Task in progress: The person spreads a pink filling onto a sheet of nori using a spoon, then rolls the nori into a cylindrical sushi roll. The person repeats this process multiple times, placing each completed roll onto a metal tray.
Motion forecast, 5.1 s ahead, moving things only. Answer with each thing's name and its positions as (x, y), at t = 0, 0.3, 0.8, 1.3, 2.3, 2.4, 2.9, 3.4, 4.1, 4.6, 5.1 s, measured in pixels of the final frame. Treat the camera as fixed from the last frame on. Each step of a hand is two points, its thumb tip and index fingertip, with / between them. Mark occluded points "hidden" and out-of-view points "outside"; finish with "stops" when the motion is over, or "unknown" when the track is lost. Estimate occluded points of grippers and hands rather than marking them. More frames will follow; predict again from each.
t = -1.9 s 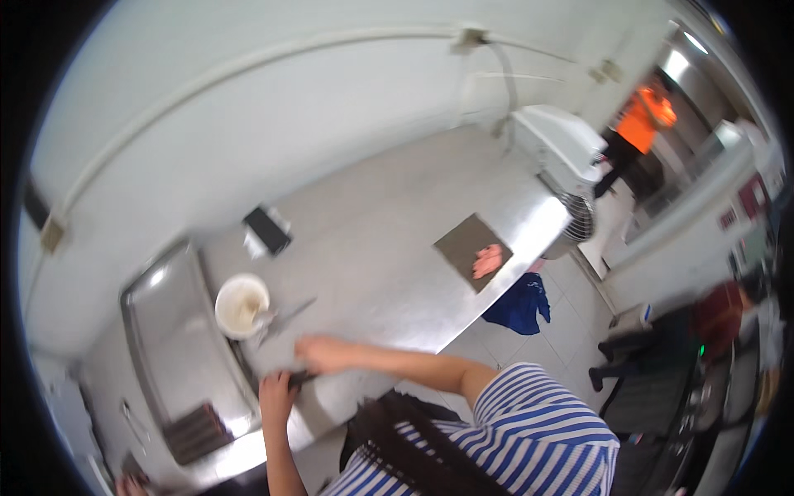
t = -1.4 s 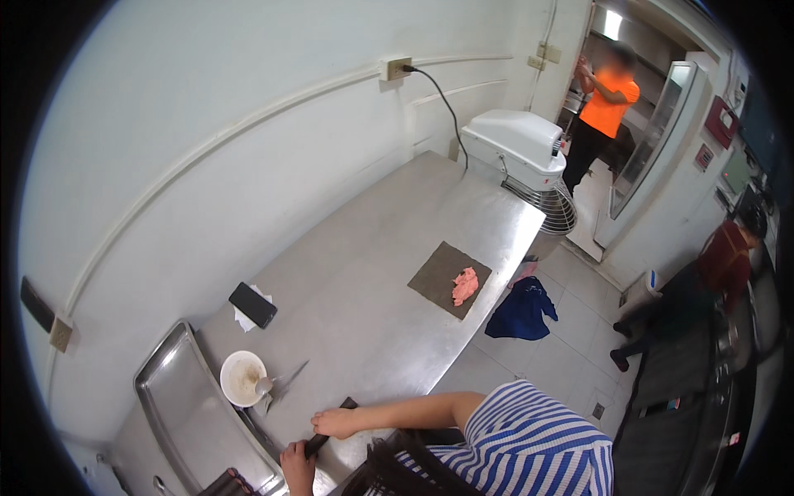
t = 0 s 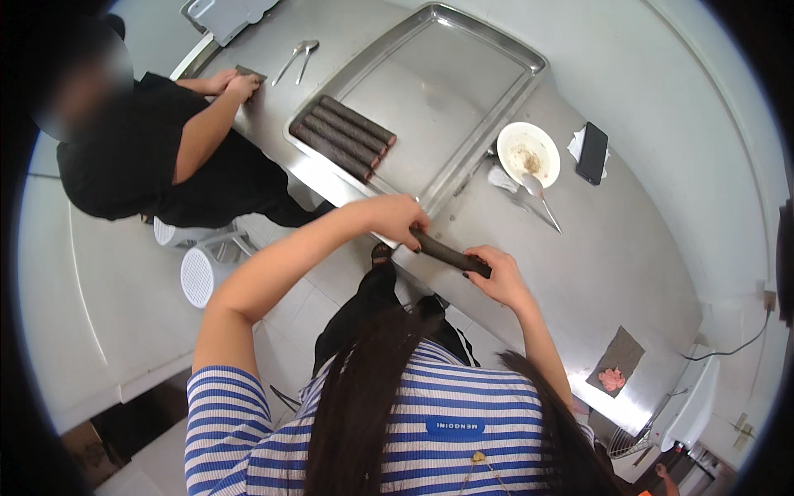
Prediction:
nori sushi roll: (444, 253) (403, 133) (370, 116) (372, 125) (366, 113) stops
nori sheet with pink filling: (615, 362) (615, 362) (615, 362) (615, 362) (615, 362) (615, 362) (619, 365) (568, 310) (540, 304) (517, 313) (511, 286)
metal spoon: (542, 201) (542, 201) (542, 201) (542, 201) (542, 201) (542, 201) (542, 201) (542, 201) (542, 201) (542, 201) (552, 219)
left hand: (412, 250)/(417, 237) (370, 120)/(380, 117) (346, 107)/(362, 103) (337, 100)/(352, 104) (307, 69)/(326, 61) (337, 96)/(354, 89) (501, 346)/(517, 344) (477, 335)/(491, 322) (466, 270)/(474, 240) (456, 286)/(460, 255) (460, 259)/(474, 230)
right hand: (470, 274)/(467, 256) (424, 152)/(426, 139) (386, 128)/(388, 118) (398, 143)/(398, 130) (516, 187)/(526, 163) (560, 251)/(573, 233) (598, 344)/(606, 345) (518, 301)/(522, 301) (542, 315)/(544, 309) (522, 294)/(525, 290) (560, 233)/(555, 219)

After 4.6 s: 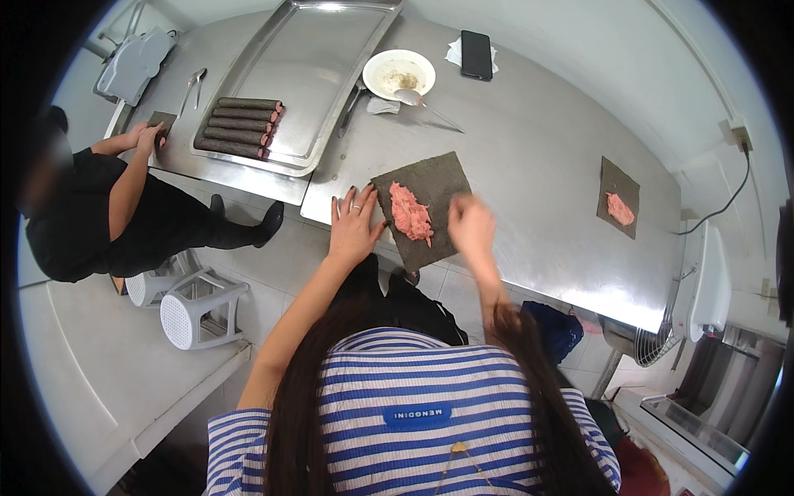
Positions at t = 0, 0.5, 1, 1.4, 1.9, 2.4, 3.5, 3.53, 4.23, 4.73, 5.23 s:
nori sheet with pink filling: (426, 210) (404, 182) stops
metal spoon: (426, 108) (445, 118) (406, 185) (419, 155) (423, 165) (409, 170) (419, 153) (419, 152) (406, 161) (409, 152) (420, 141)
left hand: (381, 223)/(373, 191) (376, 195)/(378, 162) (370, 202)/(382, 172) (373, 200)/(382, 171) (380, 197)/(384, 164) (384, 206)/(385, 164) (387, 207)/(380, 150) (387, 207)/(381, 150) (387, 204)/(381, 146) (387, 205)/(381, 143) unknown
right hand: (452, 208)/(455, 204) (464, 132)/(454, 121) (436, 198)/(433, 194) (450, 169)/(442, 165) (454, 182)/(449, 175) (432, 186)/(435, 183) (449, 159)/(440, 158) (448, 156)/(439, 155) (427, 175)/(433, 175) (437, 156)/(439, 156) (445, 145)/(447, 147)

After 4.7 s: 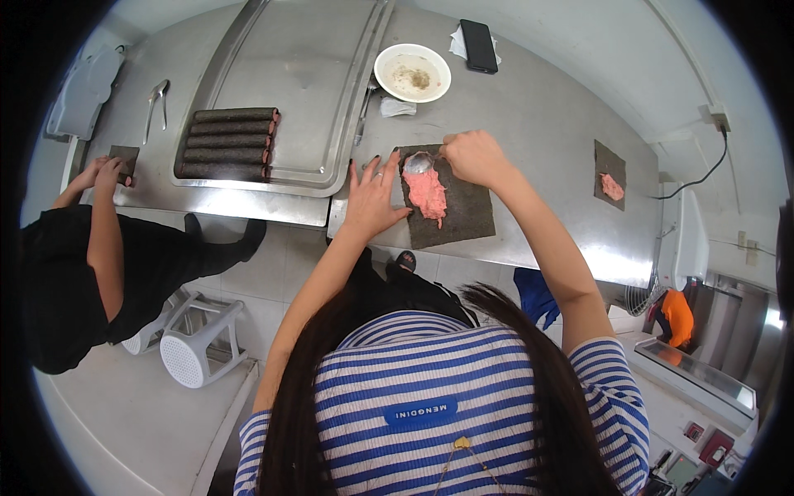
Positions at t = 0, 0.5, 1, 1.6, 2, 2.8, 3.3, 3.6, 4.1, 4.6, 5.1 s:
metal spoon: (433, 159) (443, 147) (443, 166) (437, 146) (433, 139) (443, 189) (443, 217) (455, 224) (444, 233) (445, 213) (451, 233)
right hand: (456, 159)/(457, 158) (463, 147)/(463, 148) (463, 169)/(465, 165) (459, 153)/(461, 152) (454, 141)/(453, 141) (466, 196)/(467, 196) (462, 227)/(464, 227) (476, 237)/(476, 232) (463, 251)/(463, 246) (469, 223)/(468, 222) (474, 235)/(470, 231)

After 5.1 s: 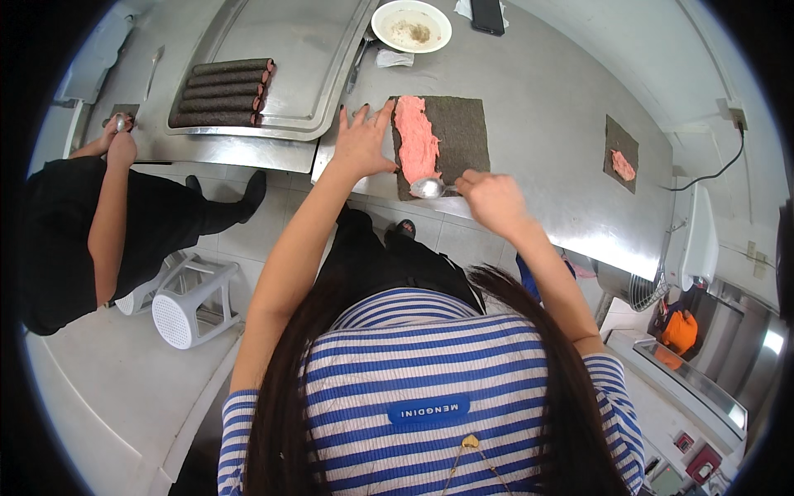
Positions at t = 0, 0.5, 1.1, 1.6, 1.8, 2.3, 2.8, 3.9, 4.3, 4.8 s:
metal spoon: (444, 188) (428, 149) (436, 164) (441, 170) (438, 182) (435, 196) (454, 144) (448, 184) (472, 180) (436, 131)
right hand: (470, 192)/(465, 188) (450, 156)/(451, 152) (462, 171)/(462, 171) (467, 184)/(466, 182) (459, 197)/(460, 196) (458, 214)/(460, 209) (478, 155)/(472, 152) (475, 190)/(469, 186) (497, 185)/(489, 180) (459, 137)/(453, 131)

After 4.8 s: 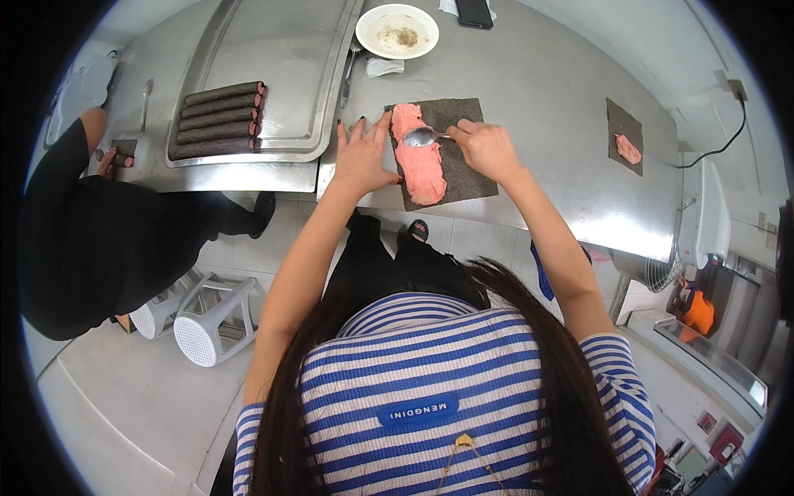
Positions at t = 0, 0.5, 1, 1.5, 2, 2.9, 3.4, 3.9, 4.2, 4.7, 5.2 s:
metal spoon: (435, 135) (444, 108) (426, 126) (428, 109) (425, 119) (432, 113) (440, 109) (428, 141) (432, 160) (429, 134) (438, 200)
right hand: (459, 140)/(452, 133) (465, 115)/(462, 112) (454, 129)/(449, 125) (447, 119)/(451, 120) (444, 121)/(447, 125) (455, 121)/(455, 122) (463, 113)/(463, 114) (454, 153)/(456, 151) (458, 168)/(458, 166) (454, 143)/(455, 141) (463, 207)/(464, 205)

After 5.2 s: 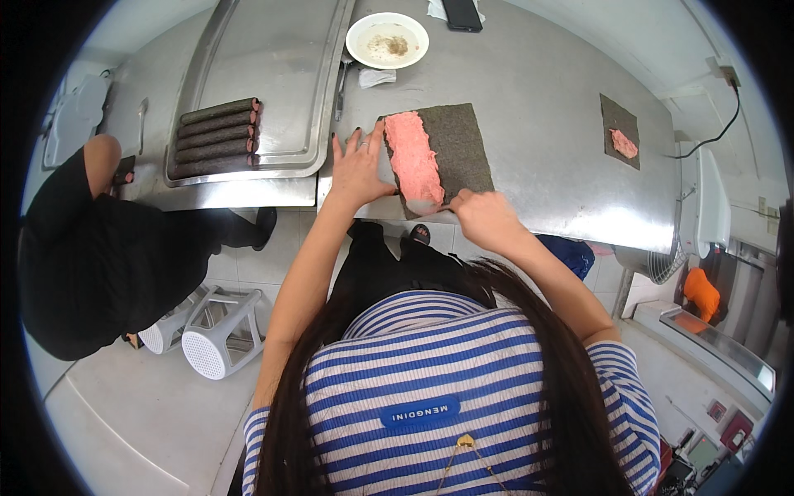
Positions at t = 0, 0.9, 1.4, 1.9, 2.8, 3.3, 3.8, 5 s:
metal spoon: (437, 207) (458, 206) (424, 198) (473, 191) (432, 127) (442, 199) (433, 211) (429, 225)
right hand: (462, 213)/(463, 210) (481, 217)/(481, 214) (452, 202)/(445, 193) (496, 198)/(492, 195) (456, 131)/(455, 130) (470, 197)/(466, 196) (461, 212)/(459, 209) (453, 241)/(452, 234)

